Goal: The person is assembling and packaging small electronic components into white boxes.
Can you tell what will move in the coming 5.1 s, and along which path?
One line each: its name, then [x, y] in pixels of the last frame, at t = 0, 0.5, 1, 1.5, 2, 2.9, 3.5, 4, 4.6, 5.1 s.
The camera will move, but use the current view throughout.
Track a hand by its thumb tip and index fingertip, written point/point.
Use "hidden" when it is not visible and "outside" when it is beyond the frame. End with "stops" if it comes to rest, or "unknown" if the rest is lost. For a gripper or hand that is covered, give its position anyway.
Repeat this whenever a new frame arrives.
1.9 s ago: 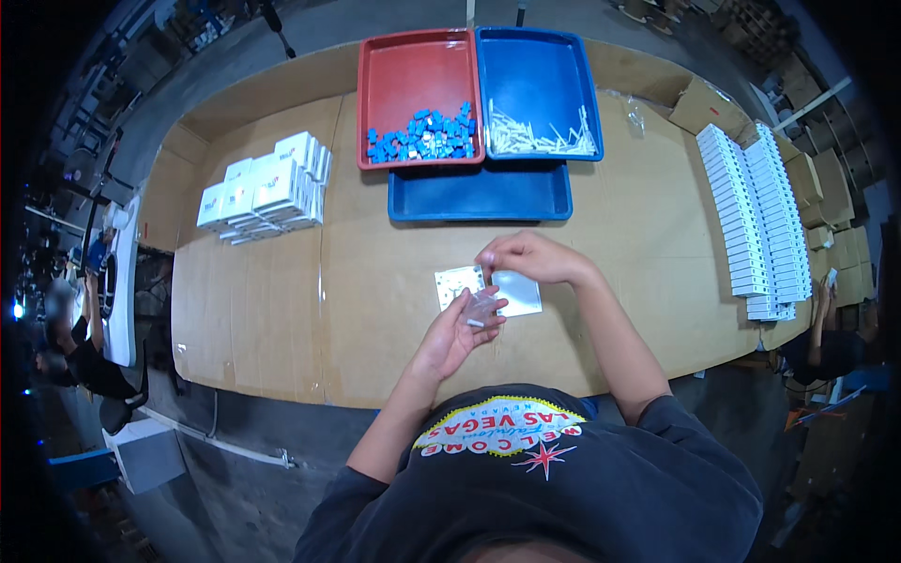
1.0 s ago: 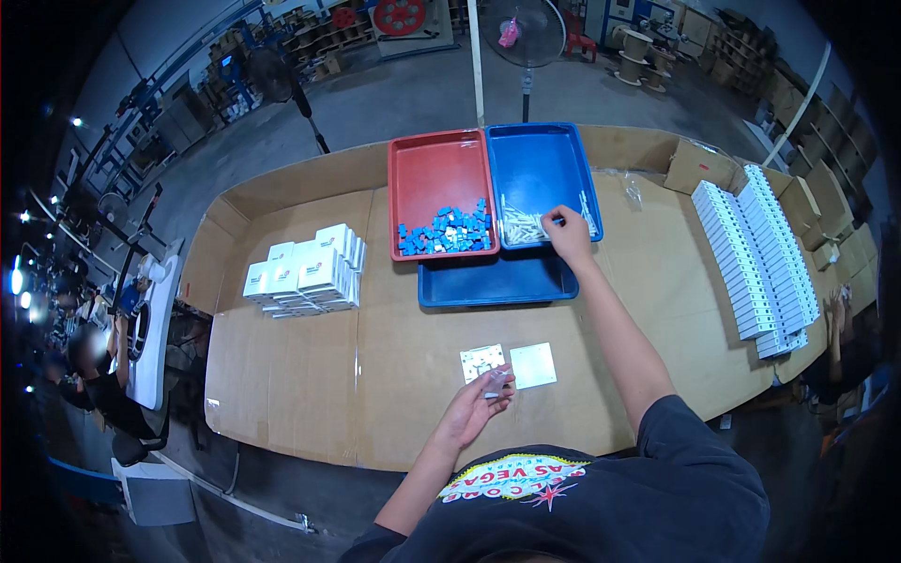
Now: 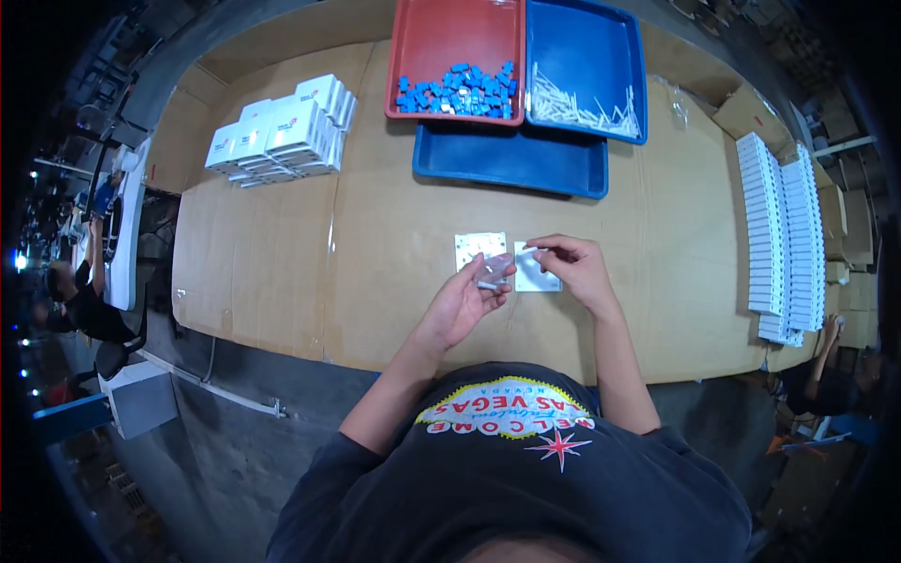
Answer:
small clear plastic bag: [494, 273] [503, 285] [500, 284] [500, 283] [501, 284] [502, 281] [500, 283] [497, 296] [490, 266] [503, 282]
small white plastic stick: [529, 251] [519, 267] [517, 265] [502, 272] hidden hidden hidden hidden hidden hidden
small white plastic stick: hidden hidden hidden hidden hidden hidden hidden [598, 94] [546, 204] [512, 263]
left hand: [475, 256]/[504, 260] [495, 263]/[519, 272] [490, 262]/[515, 269] [488, 262]/[513, 269] [489, 263]/[513, 269] [489, 262]/[513, 266] [491, 274]/[512, 270] [491, 279]/[515, 274] [469, 245]/[505, 246] [487, 255]/[518, 264]
right hand: [539, 253]/[532, 242] [535, 269]/[524, 260] [529, 265]/[514, 260] [514, 275]/[507, 272] [508, 265]/[501, 273] [507, 259]/[499, 269] [601, 123]/[599, 118] [605, 103]/[606, 104] [560, 208]/[554, 203] [532, 258]/[529, 252]

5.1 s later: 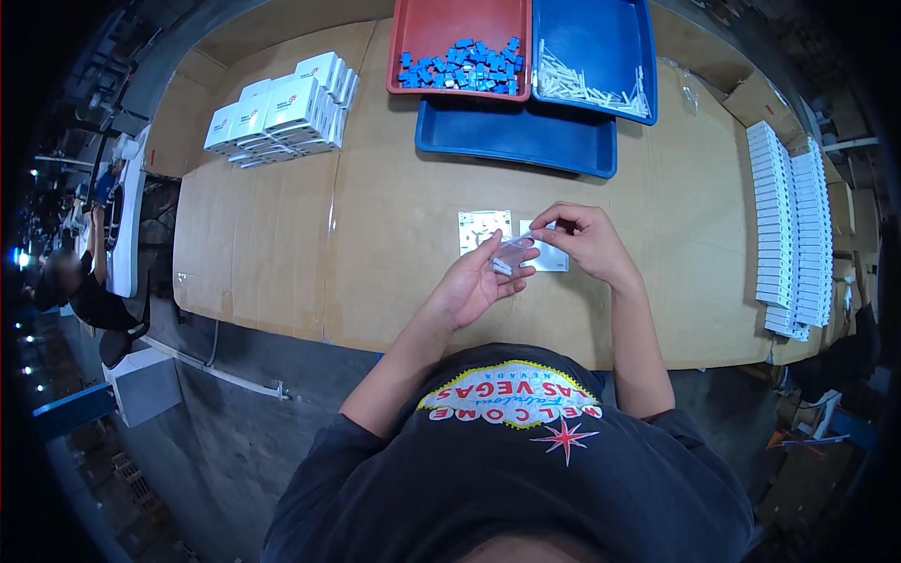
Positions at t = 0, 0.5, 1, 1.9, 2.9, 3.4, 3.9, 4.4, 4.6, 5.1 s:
left hand: [492, 231]/[524, 241] [492, 235]/[518, 245] [493, 236]/[522, 249] [497, 238]/[499, 229] [482, 230]/[487, 226] stops
right hand: [539, 234]/[536, 228] [517, 248]/[514, 244] [523, 259]/[521, 256] [519, 233]/[523, 211] [515, 226]/[511, 224] [515, 230]/[512, 225] [520, 227]/[518, 223] [516, 229]/[513, 226] stops

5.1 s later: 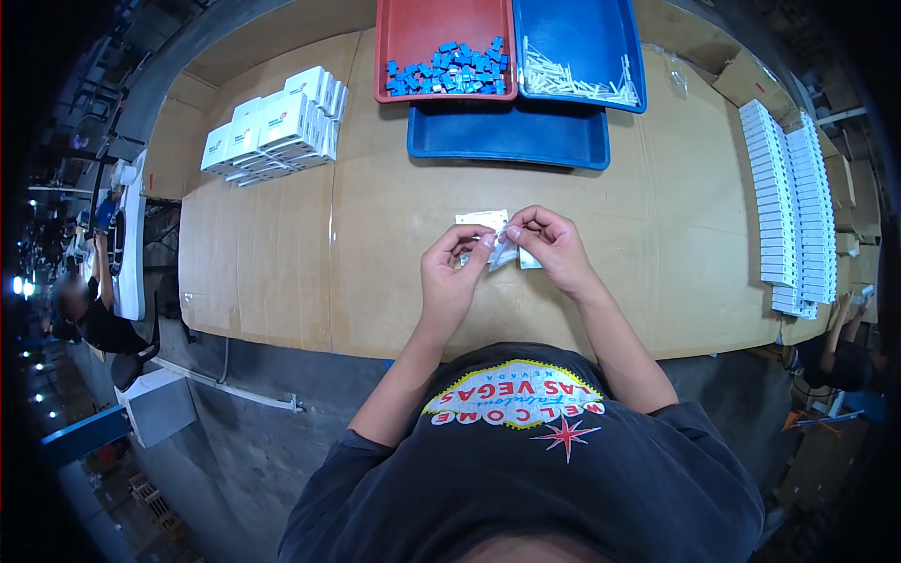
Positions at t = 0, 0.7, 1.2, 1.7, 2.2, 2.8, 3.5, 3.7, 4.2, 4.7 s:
small clear plastic bag: [501, 249] [500, 250] [500, 251] [502, 261] [500, 270] [499, 250] [508, 242] stops
left hand: [487, 240]/[489, 232] [489, 241]/[489, 234] [489, 242]/[490, 236] [492, 249]/[494, 248] [486, 261]/[490, 263] [476, 246]/[487, 240] [488, 244]/[487, 238] [491, 248]/[490, 242] [494, 253]/[494, 244] [489, 252]/[483, 245]
right hand: [512, 231]/[507, 228] [507, 236]/[503, 231] [503, 240]/[500, 234] [509, 246]/[505, 244] [512, 256]/[507, 258] [528, 251]/[511, 245] [504, 254]/[502, 223] [503, 252]/[500, 222] [503, 256]/[496, 225] [500, 256]/[493, 228]

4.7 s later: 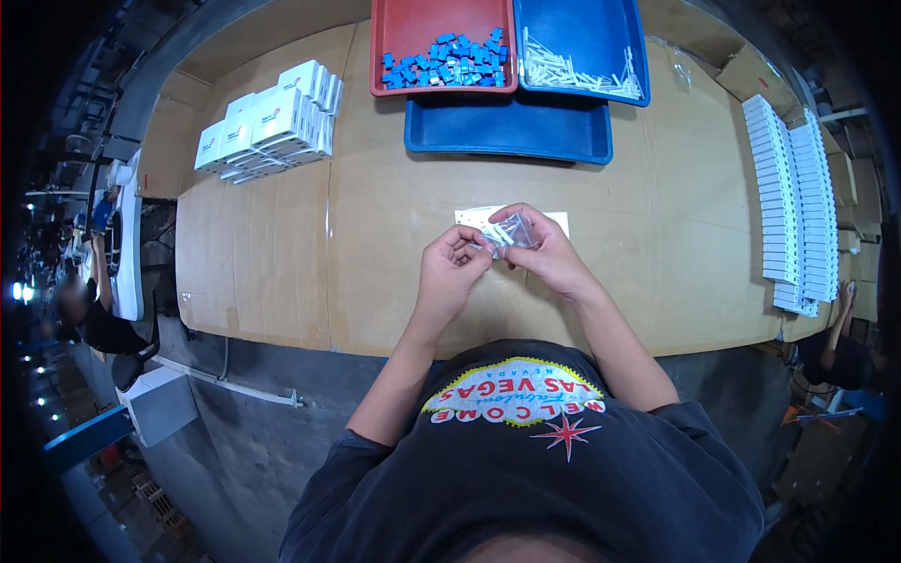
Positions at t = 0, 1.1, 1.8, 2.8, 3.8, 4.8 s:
small clear plastic bag: [508, 234] [488, 235] [491, 232] [490, 236] [491, 240] [487, 229]
left hand: [489, 249]/[484, 241] [480, 239]/[471, 219] [482, 239]/[474, 213] [488, 239]/[484, 218] [483, 240]/[485, 222] [480, 239]/[477, 223]
right hand: [501, 252]/[494, 224] [501, 246]/[496, 216] [504, 231]/[503, 211] [505, 229]/[506, 208] [510, 237]/[504, 219] [507, 228]/[500, 214]

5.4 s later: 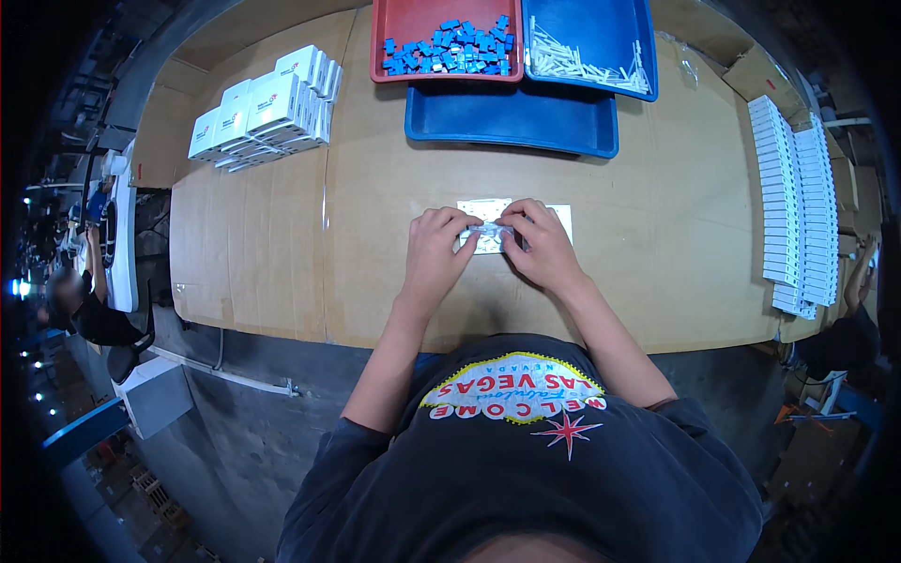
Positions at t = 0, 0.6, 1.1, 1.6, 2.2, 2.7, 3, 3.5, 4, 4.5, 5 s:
white square box base: [484, 224] [484, 224] [484, 224] [484, 224] [484, 224] [484, 224] [484, 224] [484, 224] [469, 235] [463, 233] [463, 229]
small blue connector: hidden hidden hidden hidden hidden [465, 8] [518, 38] [518, 152] [481, 210] [474, 212] [483, 207]
left hand: [475, 237]/[477, 226] [475, 239]/[473, 232] [481, 258]/[477, 237] [492, 263]/[467, 212] [496, 261]/[472, 215] [496, 262]/[472, 216] [495, 263]/[473, 217] [491, 260]/[463, 208] stops
right hand: [508, 233]/[504, 224] [502, 242]/[505, 236] [508, 234]/[511, 233] [502, 50]/[503, 44] [463, 30]/[463, 23] [482, 23]/[469, 0] [523, 50]/[521, 17] [520, 172]/[515, 137] [486, 223]/[485, 200] [479, 222]/[475, 204] [482, 228]/[477, 206]

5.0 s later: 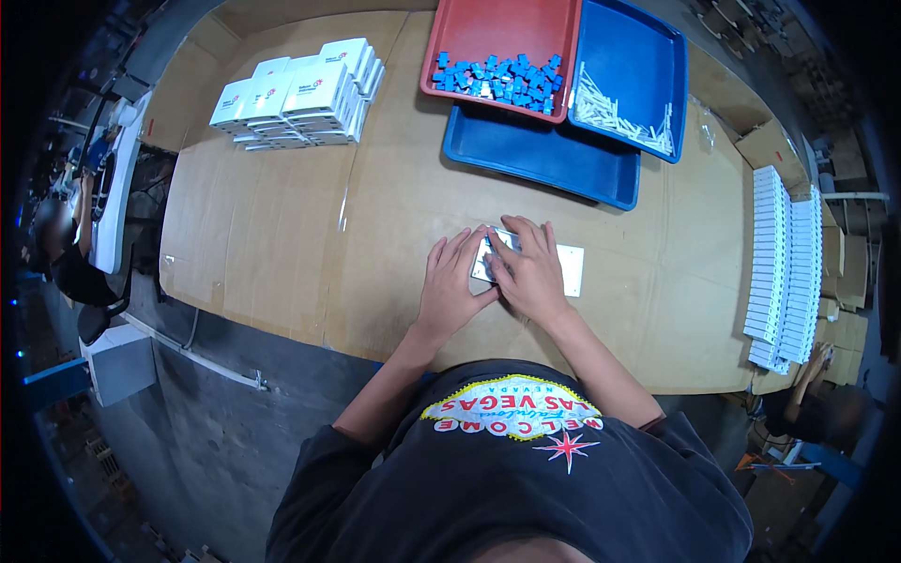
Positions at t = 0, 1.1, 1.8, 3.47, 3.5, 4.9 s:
small clear plastic bag: hidden [490, 263] [493, 270] [509, 278] [509, 278] [494, 281]
white square box base: [491, 258] [492, 263] [496, 277] [514, 286] [514, 286] [503, 288]
white square box lid: [567, 269] [571, 259] [588, 249] [531, 267] [531, 267] [523, 279]
small blue connector: [504, 236] [493, 242] [516, 298] [533, 306] stops
left hand: [498, 289]/[485, 234] [497, 290]/[462, 227] [457, 241]/[516, 243] [480, 248]/[529, 251] [479, 248]/[529, 251] [475, 245]/[521, 250]
right hand: [500, 257]/[498, 234] [588, 258]/[591, 241] [574, 271]/[586, 218] [528, 263]/[506, 242] [526, 264]/[505, 243] [512, 280]/[492, 254]

